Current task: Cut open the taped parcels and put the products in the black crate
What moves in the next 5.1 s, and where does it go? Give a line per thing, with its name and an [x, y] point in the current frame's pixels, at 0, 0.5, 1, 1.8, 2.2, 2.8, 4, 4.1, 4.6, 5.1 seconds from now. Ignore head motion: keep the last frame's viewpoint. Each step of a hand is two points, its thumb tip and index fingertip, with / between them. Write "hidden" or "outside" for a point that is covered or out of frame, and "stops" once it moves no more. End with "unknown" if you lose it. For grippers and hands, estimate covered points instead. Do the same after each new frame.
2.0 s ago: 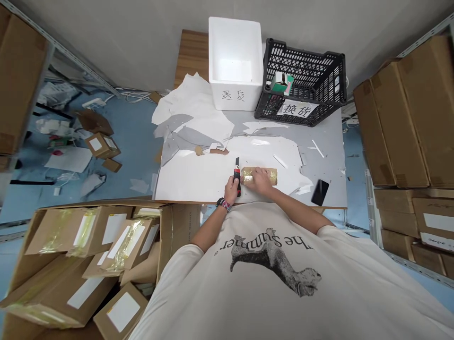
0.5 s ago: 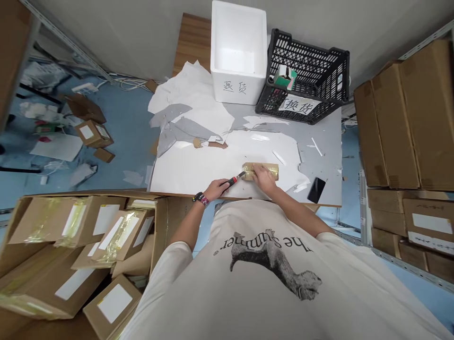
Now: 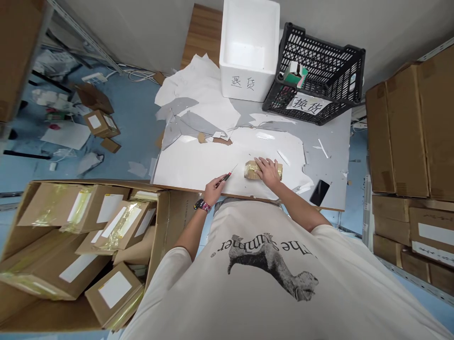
red and black utility knife: [225, 178] [239, 176] [240, 172] [235, 170] [236, 168] [226, 165] stops
left hand: [225, 180]/[226, 175] [237, 180]/[238, 174] [236, 177]/[240, 171] [232, 173]/[237, 167] [232, 170]/[238, 165] [222, 170]/[224, 163] [248, 171]/[247, 160] [247, 170]/[245, 160] [247, 174]/[245, 163] [220, 174]/[218, 166]
right hand: [256, 170]/[255, 159] [257, 169]/[255, 160] [257, 169]/[255, 161] [257, 167]/[254, 161] [258, 167]/[255, 161] [257, 167]/[254, 161] [274, 176]/[274, 170] [274, 176]/[274, 171] [281, 175]/[279, 171] [281, 176]/[281, 171]

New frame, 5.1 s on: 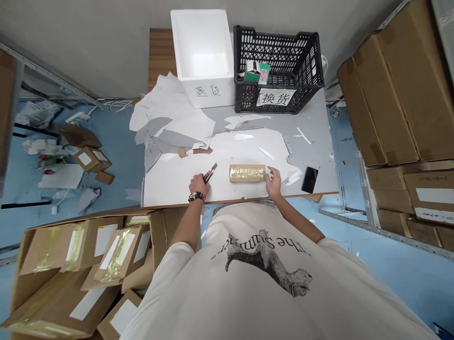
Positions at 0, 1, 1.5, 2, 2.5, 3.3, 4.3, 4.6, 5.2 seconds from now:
red and black utility knife: [209, 175] [257, 170] [251, 170] [264, 173] [279, 173] [284, 175] [255, 172] [268, 173] [285, 175]
left hand: [208, 184]/[205, 176] [239, 182]/[234, 162] [239, 182]/[235, 164] [238, 182]/[235, 164] stops
right hand: [266, 173]/[266, 167] [259, 174]/[253, 165] [251, 174]/[241, 173] [260, 176]/[253, 173] [276, 176]/[268, 174] [276, 178]/[270, 176] [250, 176]/[245, 175] [261, 176]/[256, 176] [279, 176]/[273, 178]

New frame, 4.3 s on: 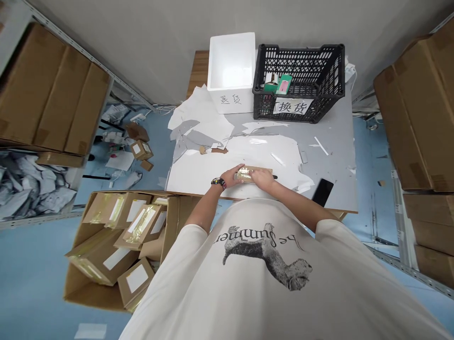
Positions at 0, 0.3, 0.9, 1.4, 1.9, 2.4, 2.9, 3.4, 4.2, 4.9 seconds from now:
red and black utility knife: [262, 175] [274, 177] [290, 181] [286, 183] [285, 188] [285, 185] [287, 176] [281, 178] [272, 168] [270, 169]
left hand: [243, 182]/[244, 165] [243, 181]/[244, 164] [243, 180]/[243, 164] [243, 180]/[244, 164] [262, 176]/[264, 168] [263, 175]/[265, 168] [263, 173]/[265, 168] [260, 185]/[263, 179] stops
right hand: [256, 177]/[252, 176] [267, 179]/[263, 179] [285, 182]/[280, 183] [286, 186]/[279, 180] [289, 193]/[284, 182] [284, 189]/[277, 178] [290, 182]/[285, 171] [281, 177]/[279, 171] [266, 173]/[269, 173] [265, 175]/[267, 171]

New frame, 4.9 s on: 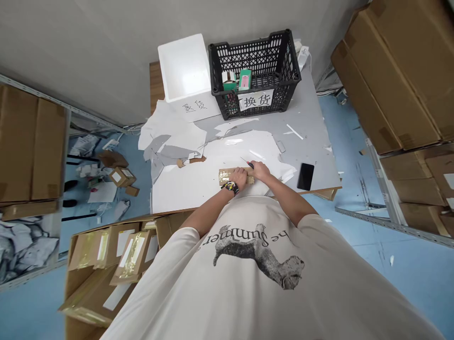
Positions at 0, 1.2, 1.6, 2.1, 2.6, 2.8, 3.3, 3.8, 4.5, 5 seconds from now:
red and black utility knife: [252, 166] [266, 183] [272, 178] [220, 179] [205, 185] [207, 185] [216, 175] [221, 171] stops
left hand: [248, 185]/[246, 176] [249, 186]/[247, 179] [249, 185]/[249, 174] [225, 175]/[225, 172] [207, 185]/[208, 182] [209, 186]/[211, 182] [220, 181]/[218, 178] [229, 175]/[224, 174] [228, 175]/[226, 174] [222, 173]/[225, 172]
right hand: [249, 173]/[250, 169] [260, 184]/[265, 188] [267, 175]/[266, 178] [233, 178]/[230, 175] [230, 187]/[232, 178] [231, 186]/[234, 177] [237, 186]/[239, 178] [237, 186]/[238, 180] [236, 185]/[235, 180] [235, 185]/[234, 181]

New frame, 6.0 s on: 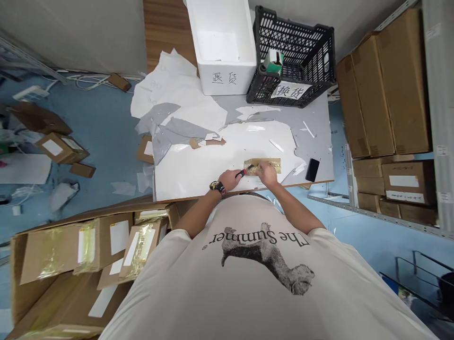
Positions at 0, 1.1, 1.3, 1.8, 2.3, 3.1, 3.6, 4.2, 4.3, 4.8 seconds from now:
red and black utility knife: [240, 174] [229, 175] [228, 176] [237, 178] [240, 176] [239, 168] [236, 160] [220, 166] [222, 164] [218, 166]
left hand: [242, 178]/[243, 176] [229, 180]/[230, 172] [229, 179]/[229, 172] [234, 182]/[237, 173] [236, 181]/[239, 174] [234, 172]/[240, 167] [233, 166]/[236, 161] [220, 171]/[222, 163] [221, 169]/[223, 161] [254, 168]/[259, 167]
right hand: [257, 171]/[257, 170] [257, 166]/[252, 156] [257, 167]/[248, 159] [258, 165]/[249, 157] [258, 166]/[248, 160] [258, 166]/[248, 160] [258, 167]/[249, 158] [277, 161]/[278, 158] [280, 160]/[279, 159] [268, 171]/[266, 169]

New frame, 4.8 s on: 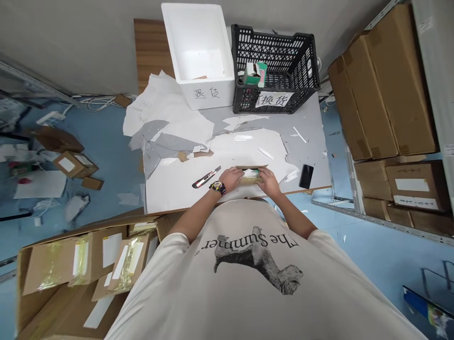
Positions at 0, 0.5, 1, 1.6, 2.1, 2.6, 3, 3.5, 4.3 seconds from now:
white packing paper: [250, 173] [250, 173] [250, 173] [248, 176] [247, 177] [239, 176] [230, 174] [226, 171] [226, 172]
left hand: [241, 178]/[247, 176] [242, 180]/[250, 178] [239, 182]/[241, 181] [238, 179]/[239, 177] [242, 179]/[245, 175] [236, 177]/[236, 178] [230, 174]/[228, 172] [231, 174]/[229, 175] [226, 171]/[223, 169]
right hand: [257, 180]/[255, 178] [255, 189]/[253, 190] [256, 180]/[252, 178] [267, 178]/[262, 177] [262, 177]/[256, 170] [258, 177]/[255, 172] [257, 176]/[249, 172] [244, 180]/[238, 171] [243, 181]/[235, 169]

